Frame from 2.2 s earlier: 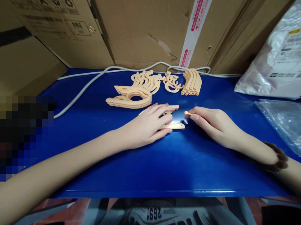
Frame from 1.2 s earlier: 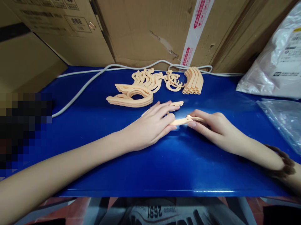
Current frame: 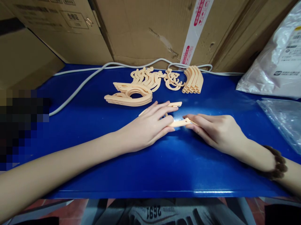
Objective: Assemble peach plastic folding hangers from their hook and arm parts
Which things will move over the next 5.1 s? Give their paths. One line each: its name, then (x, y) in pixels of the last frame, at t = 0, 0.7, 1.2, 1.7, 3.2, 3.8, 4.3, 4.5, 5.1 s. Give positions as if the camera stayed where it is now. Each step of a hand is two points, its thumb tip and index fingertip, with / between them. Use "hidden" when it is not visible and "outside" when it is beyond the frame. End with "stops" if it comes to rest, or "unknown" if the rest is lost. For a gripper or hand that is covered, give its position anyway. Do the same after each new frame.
peach folding hanger: (171, 117) (171, 118) (172, 119) (172, 119) (172, 126) (166, 121) stops
thin peach hanger arm extension: (194, 123) hidden hidden (197, 127) (202, 137) (202, 133) (202, 132) (202, 131) (190, 123)
right hand: (191, 127)/(185, 119) (190, 126)/(187, 119) (190, 127)/(188, 119) (189, 128)/(199, 130) (187, 144)/(205, 140) (188, 145)/(198, 133) (188, 143)/(197, 134) (190, 144)/(192, 129) (187, 145)/(187, 123)

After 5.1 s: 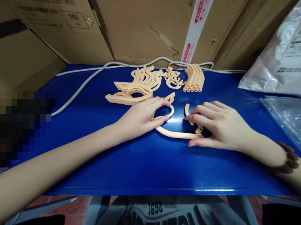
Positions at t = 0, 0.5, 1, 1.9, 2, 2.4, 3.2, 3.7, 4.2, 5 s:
peach folding hanger: (167, 120) (166, 121) (166, 121) (168, 119) (169, 119) (169, 119) (172, 121) (174, 118) (173, 118) (173, 121)
thin peach hanger arm extension: (191, 121) (175, 128) (170, 130) (171, 125) (171, 125) (172, 126) hidden hidden hidden hidden
left hand: (168, 117)/(171, 108) (168, 117)/(171, 108) (166, 118)/(171, 108) (167, 116)/(175, 113) (164, 114)/(176, 113) (163, 114)/(176, 114) (173, 139)/(177, 105) (174, 133)/(182, 102) (173, 134)/(181, 102) (171, 131)/(180, 104)
right hand: (188, 144)/(188, 122) (184, 146)/(175, 134) (184, 142)/(173, 134) (191, 127)/(178, 124) (191, 125)/(180, 119) (191, 121)/(181, 113) (188, 137)/(174, 112) (195, 112)/(196, 121) (194, 115)/(195, 122) (193, 118)/(195, 124)

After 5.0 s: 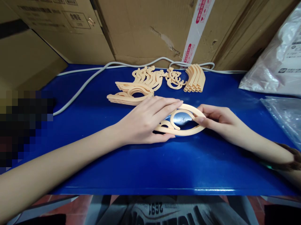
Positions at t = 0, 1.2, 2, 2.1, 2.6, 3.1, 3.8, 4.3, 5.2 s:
peach folding hanger: (174, 121) (174, 118) (130, 85) (130, 87) (132, 90) stops
left hand: (172, 131)/(181, 105) (174, 135)/(182, 103) (127, 97)/(131, 69) (126, 97)/(131, 70) (128, 99)/(135, 74) (127, 99)/(135, 75) (130, 99)/(136, 75) (131, 100)/(134, 73) (132, 100)/(136, 70)
right hand: (194, 118)/(196, 124) (194, 118)/(196, 124) (189, 128)/(181, 113) stops

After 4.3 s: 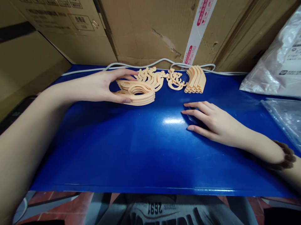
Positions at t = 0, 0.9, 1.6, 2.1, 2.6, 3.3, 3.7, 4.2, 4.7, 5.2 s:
peach hanger hook: hidden hidden hidden hidden hidden hidden (180, 77) (180, 74) (184, 103) (177, 122)
left hand: (132, 100)/(136, 74) (133, 100)/(137, 71) (133, 100)/(137, 72) (161, 118)/(171, 90) (172, 137)/(176, 114) (171, 133)/(175, 114) unknown
right hand: (189, 129)/(182, 114) (189, 129)/(182, 114) (189, 129)/(182, 114) (189, 129)/(181, 114) (189, 128)/(181, 114) (190, 97)/(186, 95) (178, 81)/(183, 82) (180, 75)/(182, 77) (186, 110)/(190, 112) (179, 128)/(184, 130)

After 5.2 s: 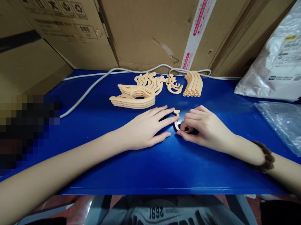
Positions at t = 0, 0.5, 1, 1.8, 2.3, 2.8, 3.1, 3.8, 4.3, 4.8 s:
peach hanger hook: (176, 124) (175, 125) (175, 126) (176, 127) (176, 127) (176, 127) (174, 134) (173, 118) (171, 112) (174, 110)
curved peach hanger arm: hidden hidden (200, 82) (200, 82) (201, 82) (206, 80) (206, 93) (189, 123) stops
right hand: (179, 130)/(184, 132) (178, 131)/(184, 131) (182, 121)/(188, 120) (194, 76)/(203, 76) (200, 78)/(202, 80) (207, 72)/(208, 74) (202, 85)/(203, 82) (187, 114)/(189, 111) (183, 117)/(173, 109) (183, 111)/(186, 112)

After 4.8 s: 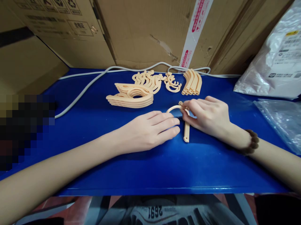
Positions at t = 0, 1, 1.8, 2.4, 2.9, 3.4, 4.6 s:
peach hanger hook: (173, 108) (184, 91) (185, 92) (188, 95) (193, 96) (192, 96) (190, 96)
curved peach hanger arm: (187, 123) hidden (156, 124) (167, 116) (168, 118) (169, 119) (172, 118)
left hand: (170, 135)/(176, 130) (172, 137)/(166, 131) (156, 127)/(151, 128) (172, 116)/(168, 116) (170, 118)/(165, 122) (171, 119)/(168, 120) (174, 120)/(174, 117)
right hand: (182, 110)/(184, 111) (184, 103)/(187, 106) (182, 104)/(186, 107) (185, 105)/(186, 108) (187, 105)/(187, 94) (188, 104)/(186, 88) (188, 105)/(183, 87)

